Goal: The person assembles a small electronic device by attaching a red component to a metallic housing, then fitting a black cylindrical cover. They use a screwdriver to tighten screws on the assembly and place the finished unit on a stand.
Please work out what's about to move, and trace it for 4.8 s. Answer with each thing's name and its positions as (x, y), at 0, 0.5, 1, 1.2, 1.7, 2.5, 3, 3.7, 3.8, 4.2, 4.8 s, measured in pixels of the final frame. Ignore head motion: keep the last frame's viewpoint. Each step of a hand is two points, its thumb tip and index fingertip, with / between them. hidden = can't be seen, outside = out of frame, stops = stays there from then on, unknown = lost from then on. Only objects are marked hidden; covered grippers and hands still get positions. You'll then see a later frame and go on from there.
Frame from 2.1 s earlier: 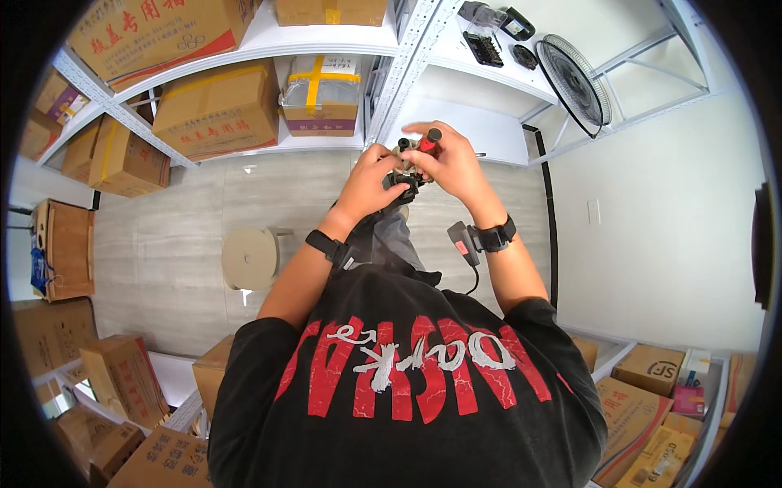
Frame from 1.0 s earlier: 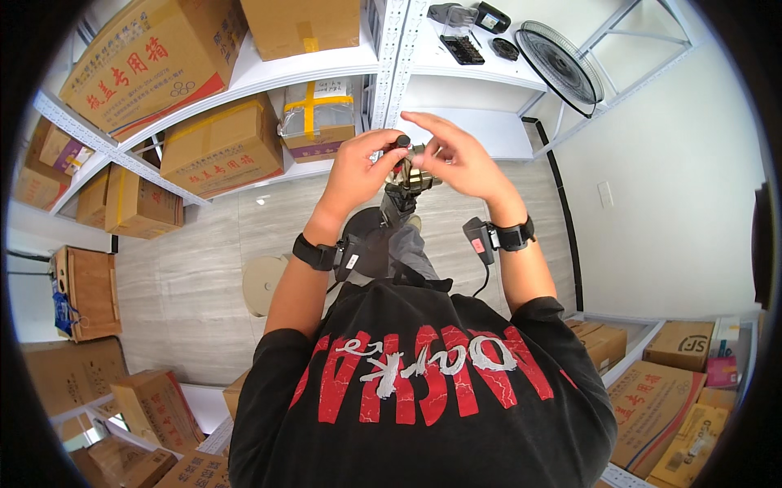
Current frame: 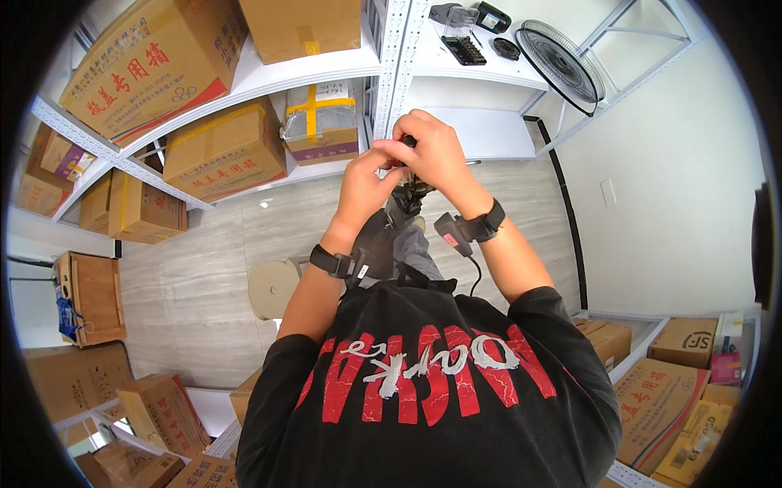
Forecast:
right hand: (384, 144)/(398, 137) (397, 160)/(414, 153) (402, 158)/(393, 147) (400, 160)/(409, 149) (404, 162)/(401, 148) (397, 158)/(401, 147) (396, 158)/(395, 145) (392, 158)/(405, 144) (393, 163)/(391, 143) (391, 159)/(413, 153) (397, 164)/(409, 153)

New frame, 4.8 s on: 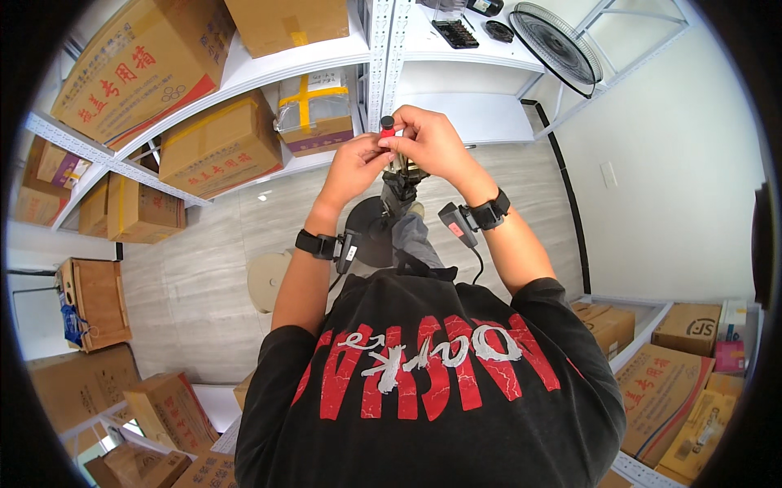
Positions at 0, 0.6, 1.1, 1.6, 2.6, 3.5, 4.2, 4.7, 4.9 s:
right hand: (384, 146)/(397, 134) (383, 150)/(396, 135) (385, 147)/(389, 127) (380, 150)/(401, 135) (384, 151)/(380, 135) (377, 146)/(390, 132) (379, 140)/(398, 125) (377, 148)/(396, 135) (379, 143)/(387, 128)

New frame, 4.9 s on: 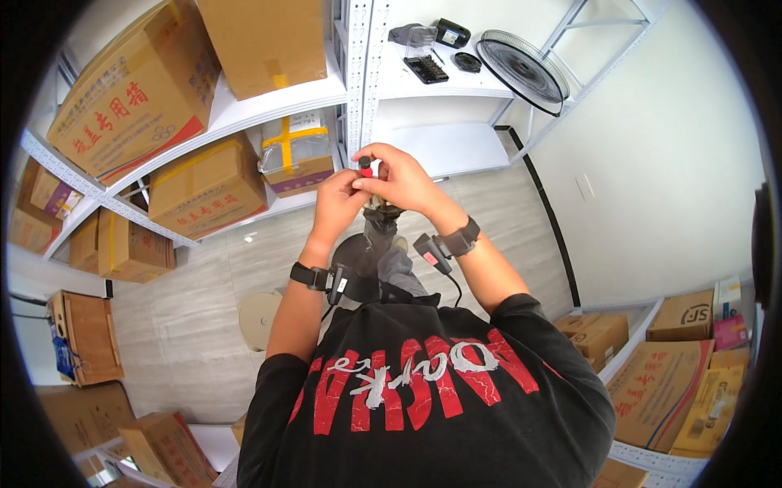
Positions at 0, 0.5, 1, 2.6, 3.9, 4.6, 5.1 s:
right hand: (357, 183)/(364, 168) (359, 183)/(369, 170) (363, 181)/(359, 172) (363, 183)/(370, 170) (372, 190)/(363, 182) (368, 186)/(363, 174) (368, 189)/(380, 178)

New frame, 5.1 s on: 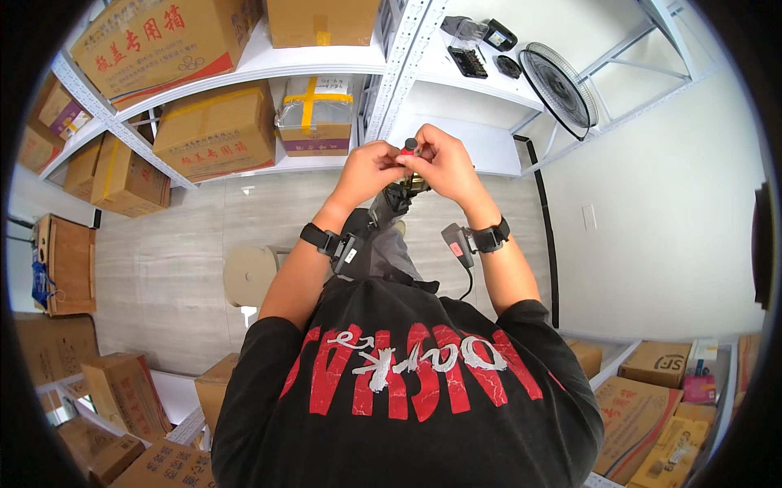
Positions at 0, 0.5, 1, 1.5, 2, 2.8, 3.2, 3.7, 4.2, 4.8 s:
right hand: (402, 162)/(417, 153) (404, 154)/(406, 148) (401, 153)/(417, 146) (400, 158)/(405, 150) (412, 155)/(405, 138) (407, 169)/(400, 163) (402, 169)/(404, 158) (390, 158)/(411, 151) (402, 155)/(403, 147) (402, 153)/(408, 140)

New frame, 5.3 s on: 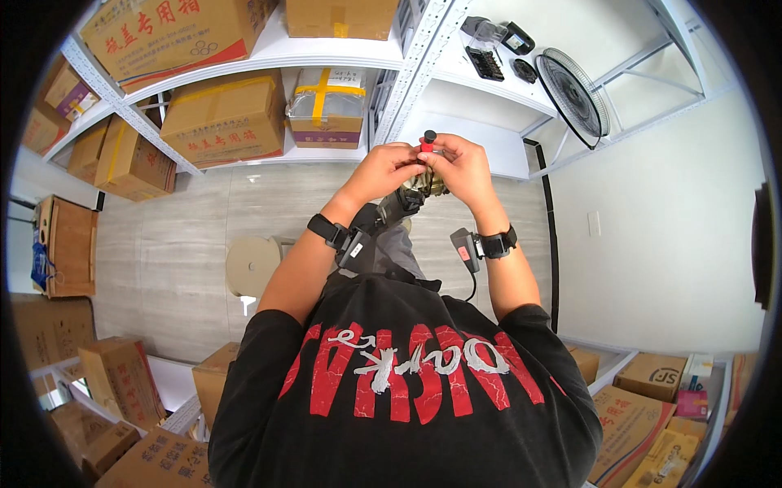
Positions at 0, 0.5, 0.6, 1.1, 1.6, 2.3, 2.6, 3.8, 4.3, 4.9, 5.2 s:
right hand: (421, 155)/(423, 142) (422, 154)/(427, 145) (426, 153)/(422, 139) (419, 151)/(420, 141) (419, 154)/(419, 149) (425, 160)/(419, 151) (419, 160)/(430, 158) (418, 157)/(432, 158) (420, 153)/(415, 140) (419, 154)/(428, 147) (422, 161)/(418, 151)

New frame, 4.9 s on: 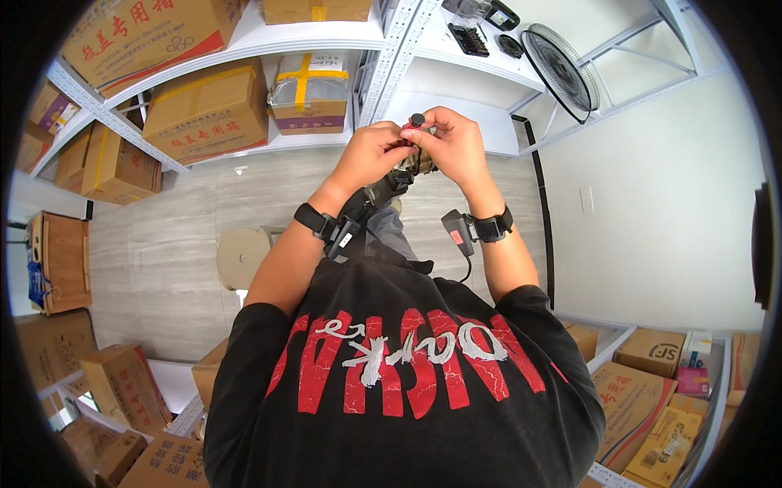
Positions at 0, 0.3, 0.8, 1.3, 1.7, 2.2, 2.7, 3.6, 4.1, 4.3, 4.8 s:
red and black screwdriver: (412, 127) (410, 129) (411, 128) (416, 131) (434, 148) (429, 150) (432, 146) (476, 142) (506, 209) (516, 225) (556, 228)
left hand: (409, 150)/(410, 142) (407, 152)/(409, 142) (407, 148)/(407, 141) (403, 148)/(407, 141) (385, 159)/(387, 150) (389, 167)/(387, 160) (389, 158)/(385, 154) (382, 154)/(380, 147) (295, 214)/(295, 218) (294, 251)/(294, 259) (378, 236)/(371, 249)
right hand: (405, 133)/(414, 125) (408, 140)/(404, 130) (405, 136)/(406, 126) (409, 142)/(412, 130) (433, 153)/(427, 145) (422, 156)/(427, 145) (433, 152)/(431, 138) (482, 145)/(483, 131) (503, 202)/(501, 198) (513, 219)/(511, 215) (554, 225)/(552, 223)

